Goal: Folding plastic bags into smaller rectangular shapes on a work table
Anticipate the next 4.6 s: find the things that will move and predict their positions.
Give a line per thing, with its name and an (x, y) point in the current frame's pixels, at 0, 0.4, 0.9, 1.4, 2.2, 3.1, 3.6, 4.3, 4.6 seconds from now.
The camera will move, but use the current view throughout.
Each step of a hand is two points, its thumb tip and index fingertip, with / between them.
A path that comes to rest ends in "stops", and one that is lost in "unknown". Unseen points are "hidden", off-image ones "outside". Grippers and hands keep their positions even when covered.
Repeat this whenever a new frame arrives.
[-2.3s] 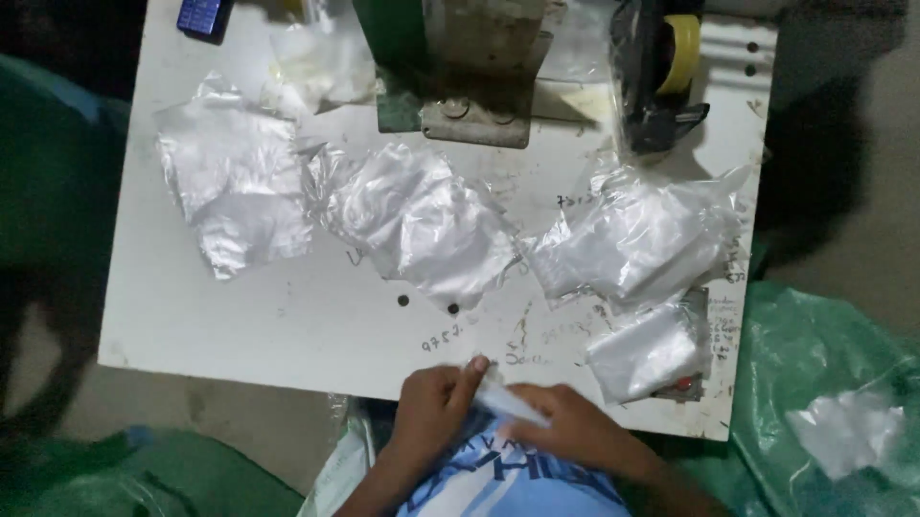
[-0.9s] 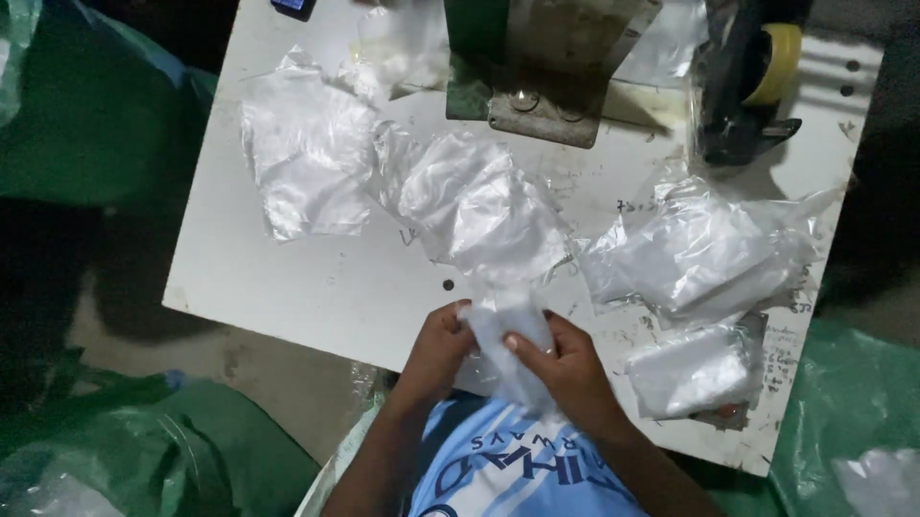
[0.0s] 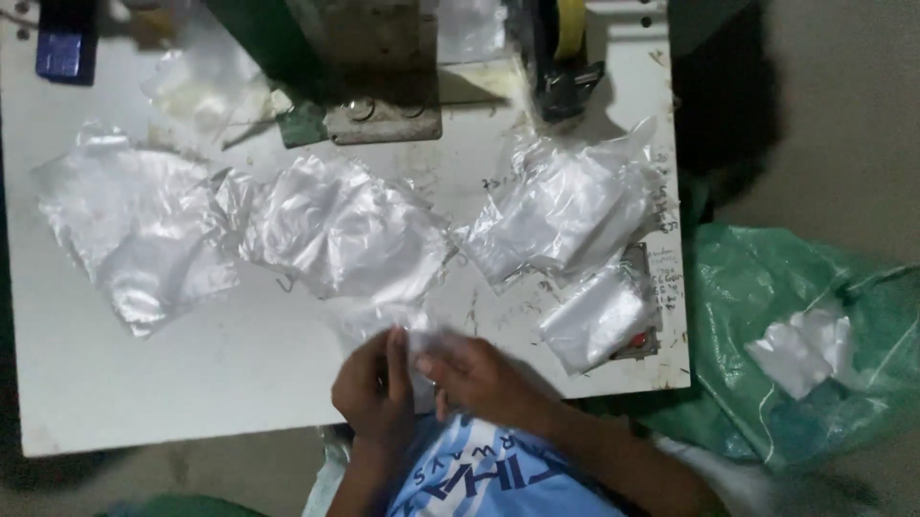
folded bundle of clear plastic bags: (420, 366) (478, 340) (481, 346) (488, 360) (479, 336) (489, 372) (422, 342) (427, 326) (460, 355)
left hand: (396, 337)/(396, 334) (473, 350)/(469, 321) (472, 303)/(469, 279) (472, 344)/(456, 334) (454, 310)/(454, 302) (455, 366)/(445, 366) (434, 383)/(423, 376) (456, 354)/(456, 358) (395, 335)/(391, 331)
right hand: (418, 363)/(405, 353) (492, 332)/(502, 313) (517, 320)/(497, 283) (504, 345)/(505, 330) (469, 400)/(455, 370) (505, 330)/(501, 322) (585, 54)/(586, 72) (468, 329)/(487, 362) (437, 347)/(455, 349)

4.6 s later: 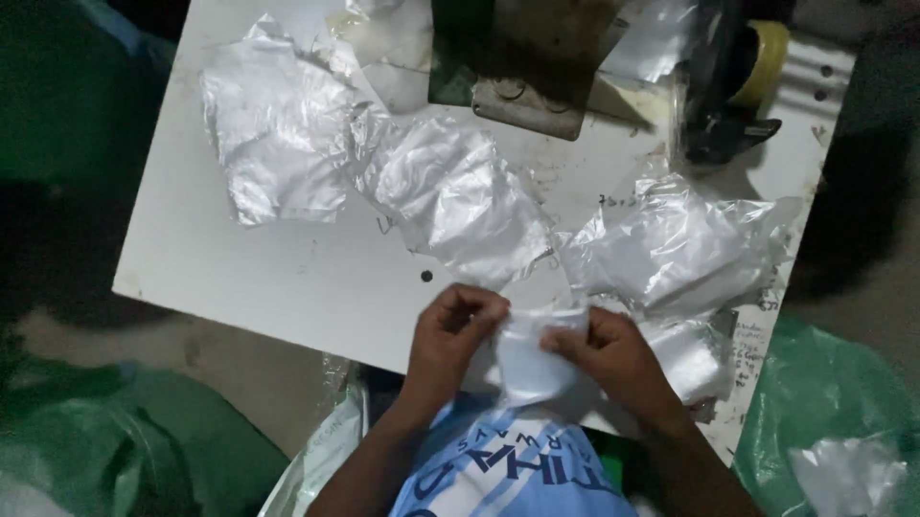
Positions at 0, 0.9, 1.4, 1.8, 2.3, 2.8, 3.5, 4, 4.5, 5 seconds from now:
folded bundle of clear plastic bags: (539, 353) (571, 146) stops
folded bundle of clear plastic bags: (457, 198) (491, 202) (509, 376) (503, 320) (552, 330) (491, 334) (499, 322) (520, 292) (500, 327) (506, 358)
single clear plastic bag: hidden hidden hidden hidden (281, 149) (453, 273) (479, 280) hidden hidden hidden
left hand: (502, 312)/(496, 307) (482, 252)/(452, 224) (488, 365)/(497, 386) (495, 317)/(495, 325) (308, 187)/(303, 189) (460, 318)/(448, 300) (522, 323)/(512, 316) (520, 312)/(506, 294) (501, 304)/(508, 273) (509, 349)/(513, 307)
right hand: (538, 338)/(550, 346) (515, 296)/(601, 200) (526, 427)/(537, 326) (489, 369)/(515, 315) (523, 335)/(551, 313) (499, 331)/(504, 319) (522, 329)/(525, 279) (568, 285)/(549, 288) (524, 306)/(521, 302) (530, 353)/(539, 302)

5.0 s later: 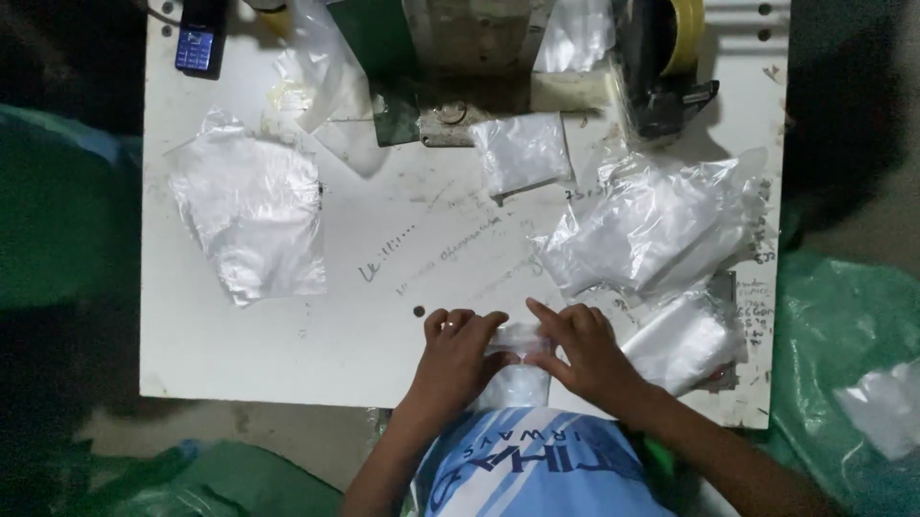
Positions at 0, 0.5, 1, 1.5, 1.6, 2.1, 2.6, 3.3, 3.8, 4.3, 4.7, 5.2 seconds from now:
folded bundle of clear plastic bags: (515, 366) (511, 369) (508, 370) (484, 296) (485, 295) (497, 291) (529, 288) (455, 205) stops
folded bundle of clear plastic bags: hidden hidden (611, 235) (611, 235) (611, 235) (611, 235) (611, 235) (494, 341) (505, 371) (508, 368) (492, 352) (481, 319)
left hand: (510, 359)/(504, 318) (500, 349)/(492, 343) (492, 348)/(486, 346) (488, 325)/(481, 328) (488, 325)/(481, 329) (521, 321)/(519, 330) (498, 278)/(485, 279) (483, 327)/(479, 307) (494, 365)/(489, 343) (490, 345)/(475, 329) (468, 352)/(464, 351) (467, 348)/(473, 331)
right hand: (531, 359)/(529, 307) (518, 346)/(525, 336) (582, 257)/(575, 246) (714, 97)/(707, 119) (695, 119)/(685, 131) (685, 215)/(663, 234) (595, 275)/(606, 270) (502, 341)/(501, 303) (510, 361)/(512, 347) (510, 347)/(513, 339) (591, 238)/(593, 219) (676, 127)/(679, 152)

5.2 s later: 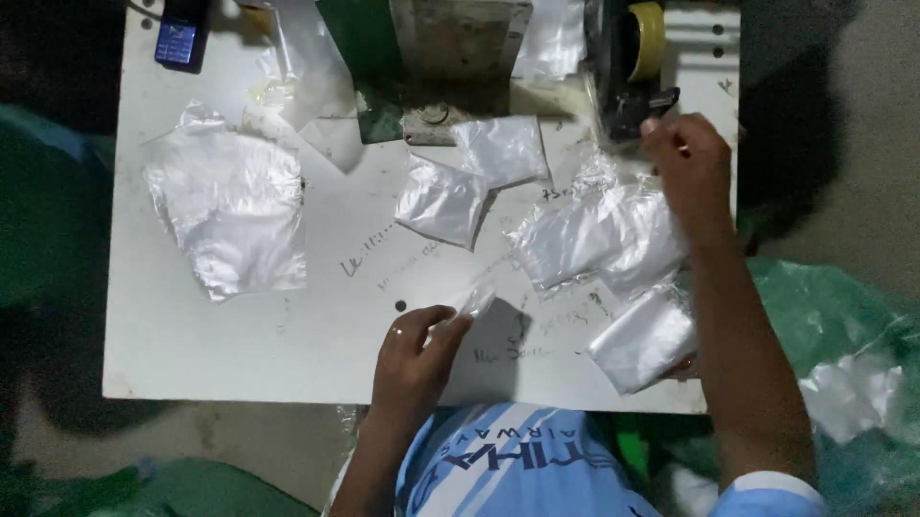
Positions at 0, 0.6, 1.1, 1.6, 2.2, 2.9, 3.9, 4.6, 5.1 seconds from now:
folded bundle of clear plastic bags: (503, 149) (503, 149) (503, 149) (484, 156) hidden hidden hidden hidden hidden
folded bundle of clear plastic bags: (441, 200) (441, 200) (441, 200) (409, 196) hidden hidden hidden hidden hidden
folded bundle of clear plastic bags: (467, 306) (492, 286) (494, 310) (502, 126) hidden hidden hidden hidden hidden
stack of clear plastic bags: hidden hidden hidden (306, 35) (306, 35) (392, 200) (424, 269) stops
stack of clear plastic bags: hidden hidden hidden (543, 25) (543, 25) (667, 29) (510, 357) (544, 332) (526, 339)
single clear plastic bag: hidden hidden hidden hidden hidden hidden hidden (242, 233) (335, 241)
left hand: (454, 335)/(460, 315) (492, 323)/(490, 324) (442, 278)/(443, 285) (377, 203)/(359, 182) (279, 19)/(268, 61) (353, 221)/(355, 205) (477, 365)/(452, 340) (280, 272)/(255, 266) (346, 283)/(336, 290)
right hand: (648, 127)/(651, 150) (516, 324)/(529, 349) (503, 301)/(506, 296) (491, 157)/(512, 133) (577, 47)/(574, 57) (663, 66)/(709, 24) (531, 368)/(521, 352) (536, 340)/(534, 322) (523, 339)/(526, 322)

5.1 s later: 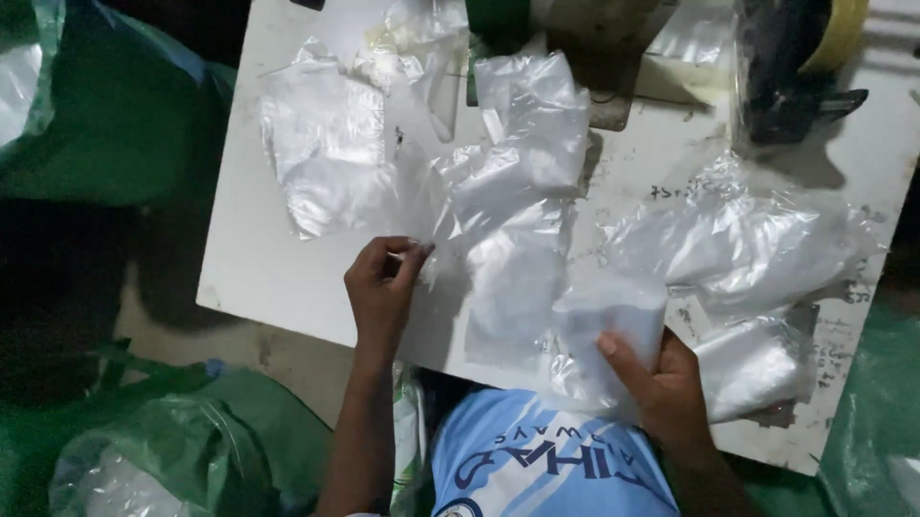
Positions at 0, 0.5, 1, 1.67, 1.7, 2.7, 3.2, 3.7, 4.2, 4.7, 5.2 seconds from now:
stack of clear plastic bags: (503, 258) (503, 258) (503, 258) (503, 258) (503, 258) (523, 273) (577, 428) (564, 388) (563, 327) (576, 343) (541, 339)
stack of clear plastic bags: (607, 342) (590, 345) (541, 350) (615, 300) (632, 293) (673, 251) stops
single clear plastic bag: (424, 201) (496, 291) (539, 335) (622, 300) (638, 292) hidden hidden hidden hidden hidden hidden
single clear plastic bag: hidden hidden hidden hidden hidden hidden hidden hidden hidden (332, 158) (467, 279)
left hand: (427, 246)/(416, 251) (479, 284)/(465, 284) (528, 294)/(537, 308) (605, 348)/(600, 343) (576, 328)/(577, 326) (520, 230)/(439, 190) (565, 447)/(555, 447) (529, 404)/(511, 425) (547, 339)/(551, 342) (351, 189)/(349, 197) (501, 315)/(494, 307)
right hand: (604, 341)/(607, 323) (587, 357)/(579, 296) (561, 369)/(547, 321) (662, 319)/(651, 287) (674, 312)/(672, 287) (591, 310)/(581, 285) (566, 381)/(555, 333) (588, 403)/(593, 358) (555, 347)/(566, 318) (556, 354)/(571, 326) (537, 343)/(530, 319)

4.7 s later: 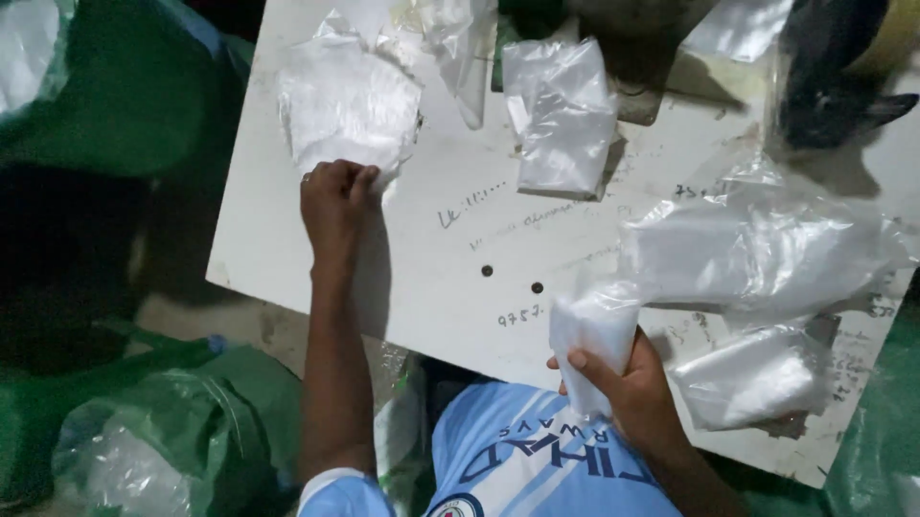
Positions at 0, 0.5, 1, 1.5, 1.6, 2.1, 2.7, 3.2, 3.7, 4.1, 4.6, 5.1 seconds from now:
stack of clear plastic bags: (594, 342) (568, 334) (559, 335) (544, 299) (554, 311) (565, 281) (566, 300) (573, 334) (560, 327) (554, 323) (586, 301) (592, 302)
single clear plastic bag: (352, 136) (483, 270) (536, 295) hidden hidden hidden hidden hidden hidden hidden hidden hidden
left hand: (370, 170)/(367, 178) (516, 309)/(509, 300) (536, 296)/(537, 316) (565, 336)/(550, 344) (615, 358)/(605, 344) (562, 326)/(559, 278) (546, 300)/(545, 275) (556, 316)/(549, 299) (544, 320)/(538, 303) (532, 314)/(526, 312) (520, 318)/(516, 315) (556, 325)/(555, 324)
right hand: (573, 351)/(588, 324) (555, 340)/(548, 315) (556, 356)/(557, 355) (565, 354)/(542, 347) (568, 355)/(543, 315) (565, 305)/(588, 280) (556, 373)/(543, 332) (572, 329)/(577, 294) (564, 331)/(564, 314) (554, 325)/(563, 320) outside (876, 151)/(884, 177)

